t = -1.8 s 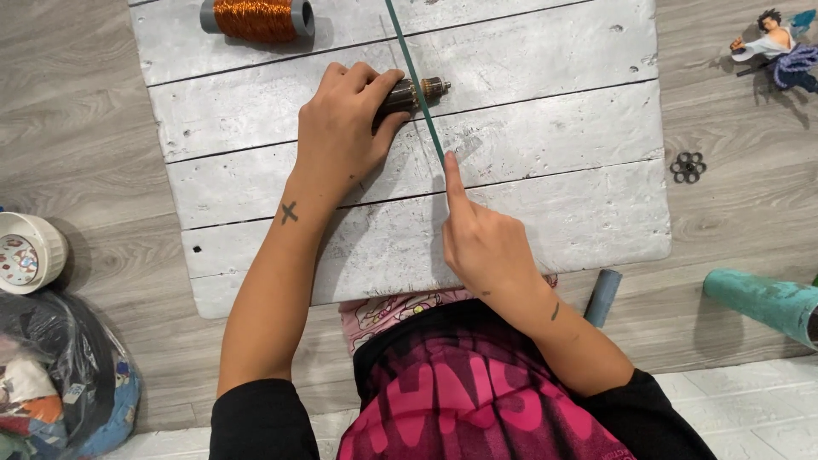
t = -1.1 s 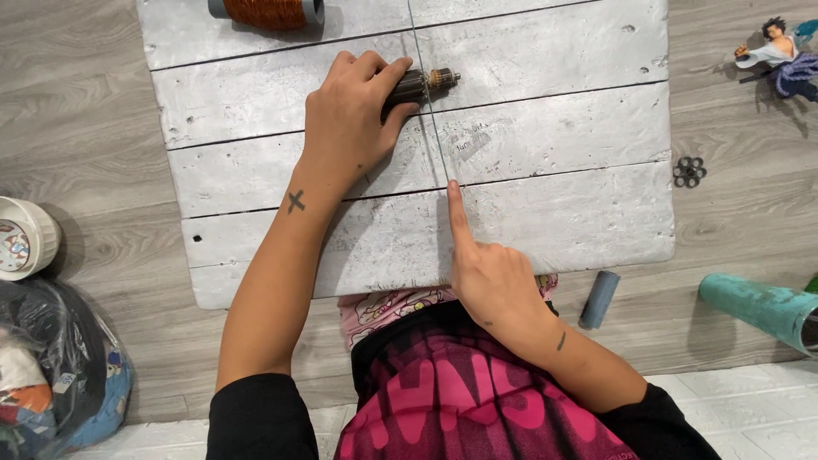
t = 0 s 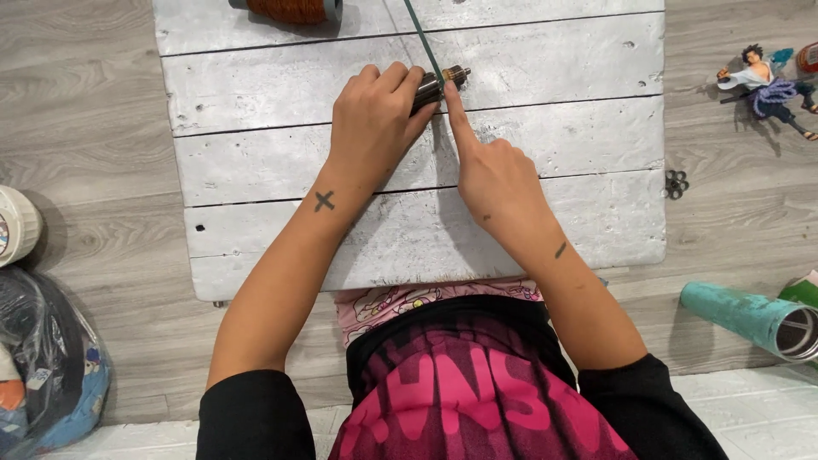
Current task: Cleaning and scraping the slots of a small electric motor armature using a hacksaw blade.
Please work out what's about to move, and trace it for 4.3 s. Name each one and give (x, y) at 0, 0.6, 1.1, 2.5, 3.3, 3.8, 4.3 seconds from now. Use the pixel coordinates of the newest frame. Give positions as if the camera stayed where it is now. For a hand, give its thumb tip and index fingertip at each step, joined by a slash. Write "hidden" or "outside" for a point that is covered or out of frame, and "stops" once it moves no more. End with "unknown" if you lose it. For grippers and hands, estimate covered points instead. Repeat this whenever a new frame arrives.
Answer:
small motor armature: (424, 92) (422, 92) (423, 92) (419, 95) (421, 100) (429, 233) (415, 222)
green hacksaw blade: (433, 61) (422, 26) (443, 87) (437, 82) (557, 130) (535, 122) (552, 122)
left hand: (425, 102)/(417, 72) (416, 101)/(417, 74) (426, 102)/(413, 72) (424, 105)/(413, 79) (432, 118)/(421, 79) (446, 248)/(434, 200) (432, 232)/(417, 193)
right hand: (475, 163)/(451, 83) (449, 116)/(437, 42) (481, 210)/(471, 135) (484, 205)/(468, 135) (574, 253)/(580, 188) (562, 230)/(546, 171) (559, 267)/(574, 198)

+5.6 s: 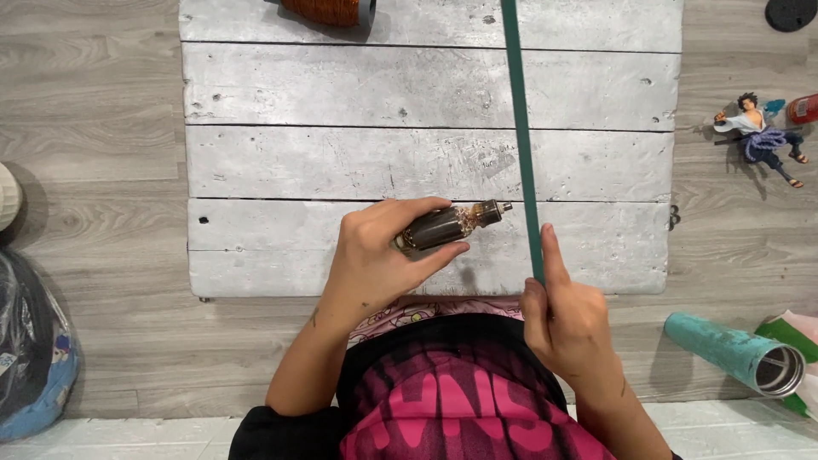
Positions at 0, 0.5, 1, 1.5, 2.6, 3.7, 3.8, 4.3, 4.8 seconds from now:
small motor armature: (437, 229) (436, 215) (439, 202) (449, 182) stops
green hacksaw blade: (524, 147) (456, 156) (453, 160) (465, 172) (451, 123) (465, 186) (464, 182) (457, 151) (450, 124)
left hand: (460, 251)/(448, 205) (454, 234)/(449, 199) (454, 217)/(448, 184) (457, 196)/(453, 164) (459, 188)/(453, 159) stops
right hand: (530, 284)/(546, 229) (492, 280)/(482, 229) (489, 274)/(471, 224) (486, 287)/(478, 230) (485, 242)/(474, 180) (500, 296)/(486, 237) (496, 291)/(483, 232) (488, 268)/(475, 206) (481, 237)/(469, 175)

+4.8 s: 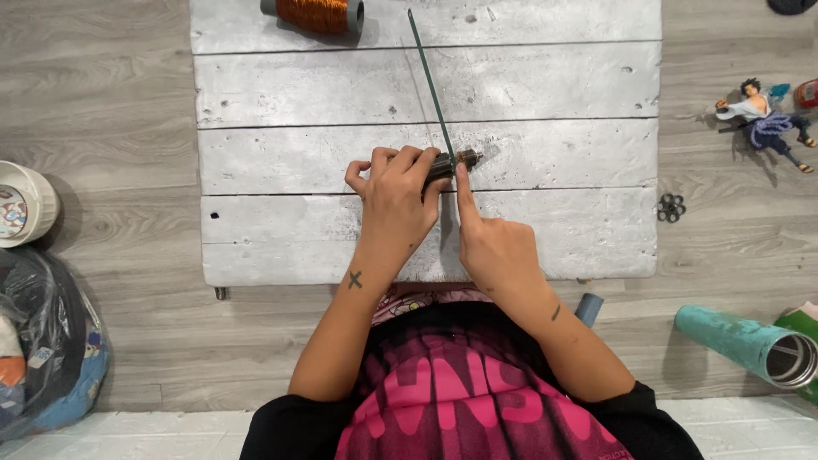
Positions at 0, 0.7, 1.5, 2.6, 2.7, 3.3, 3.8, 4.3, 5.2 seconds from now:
small motor armature: (438, 167) (442, 172) (462, 48) (464, 100) (464, 102) (465, 109) (459, 111) (462, 106) (457, 111)
green hacksaw blade: (441, 118) (565, 128) (519, 148) stops
left hand: (445, 178)/(439, 153) (451, 185)/(445, 157) (489, 56)/(463, 12) (464, 98)/(468, 76) (463, 100)/(466, 78) (460, 99)/(462, 88) (453, 92)/(455, 79) (463, 98)/(461, 78) (456, 87)/(447, 83)
right hand: (476, 224)/(460, 164) (557, 220)/(571, 169) (489, 34)/outside (475, 102)/(463, 56) (474, 103)/(463, 58) (472, 113)/(461, 67) (472, 106)/(460, 76) (470, 102)/(463, 70) (466, 103)/(457, 68)

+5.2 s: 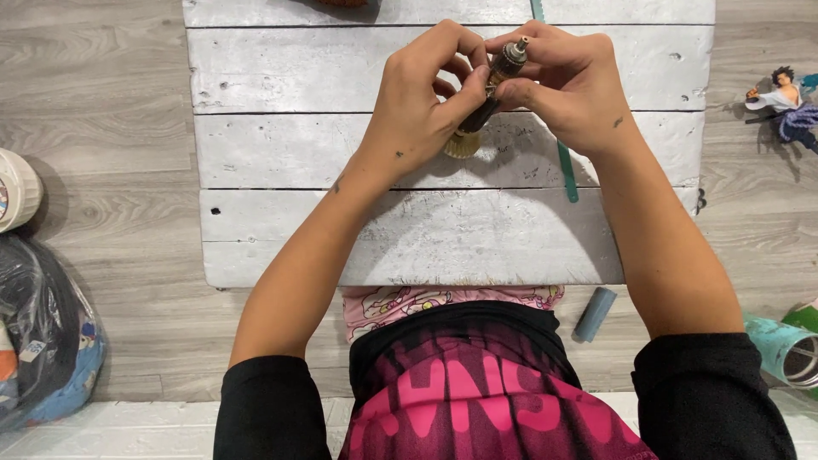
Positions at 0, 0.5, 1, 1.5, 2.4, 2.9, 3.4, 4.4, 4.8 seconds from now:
left hand: (488, 79)/(478, 73) (485, 72)/(486, 74) (485, 69)/(486, 83) (469, 69)/(487, 57) (476, 76)/(476, 66) (464, 93)/(472, 71) (469, 86)/(469, 74) (466, 89)/(473, 59) (469, 103)/(479, 54)
right hand: (494, 96)/(487, 54) (499, 96)/(489, 53) (502, 93)/(499, 69) (502, 94)/(488, 51) (479, 128)/(477, 56) (477, 129)/(479, 63) (477, 129)/(478, 68) (477, 136)/(471, 58) (476, 137)/(470, 56)

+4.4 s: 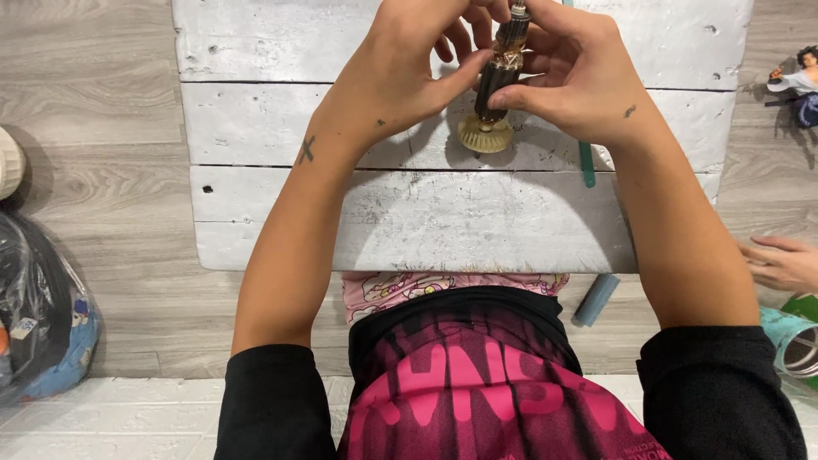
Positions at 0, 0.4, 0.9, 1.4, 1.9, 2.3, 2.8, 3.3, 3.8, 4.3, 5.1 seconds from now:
small motor armature: (498, 82) (499, 82) (496, 87) (498, 89) (495, 92) (495, 89) (495, 91) (494, 87) (496, 87) (496, 89) (515, 93)
left hand: (487, 56)/(500, 19) (489, 74)/(508, 14) (473, 81)/(504, 11) (480, 81)/(475, 67) (481, 91)/(464, 74) (474, 90)/(473, 65) (473, 82)/(466, 71) (471, 61)/(459, 64) (478, 73)/(477, 65) (480, 69)/(480, 60) (486, 70)/(495, 68)
right hand: (495, 111)/(494, 18) (493, 113)/(493, 14) (495, 118)/(491, 17) (494, 119)/(488, 9) (491, 122)/(480, 18) (492, 120)/(485, 10) (489, 124)/(482, 11) (488, 121)/(483, 9) (491, 117)/(485, 8) (494, 121)/(486, 5) (529, 109)/(493, 25)

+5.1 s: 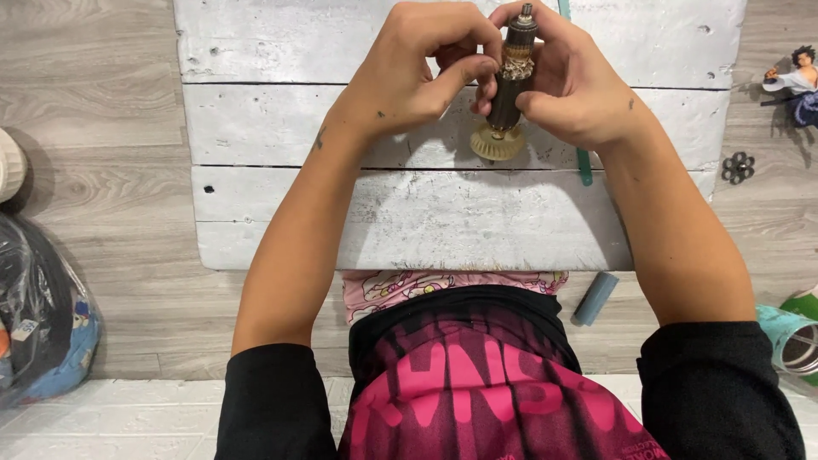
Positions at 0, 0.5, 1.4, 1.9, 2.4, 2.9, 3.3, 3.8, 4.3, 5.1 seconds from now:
small motor armature: (511, 92) (514, 89) (512, 82) (521, 70) (520, 68) (522, 63) (537, 54) (522, 38) (522, 41) (527, 50)
left hand: (483, 69)/(492, 67) (487, 66)/(491, 66) (494, 71)/(493, 56) (492, 54)/(478, 54) (488, 52)/(482, 48) (506, 55)/outside (536, 96)/(540, 3) (554, 67)/(539, 12) (551, 67)/(538, 11) (532, 87)/(556, 26)
right hand: (525, 107)/(490, 26) (526, 106)/(490, 26) (521, 99)/(492, 16) (518, 85)/(498, 6) (519, 82)/(502, 4) (531, 82)/outside (551, 74)/outside (540, 17)/outside (555, 13)/(563, 13) (567, 15)/(584, 4)

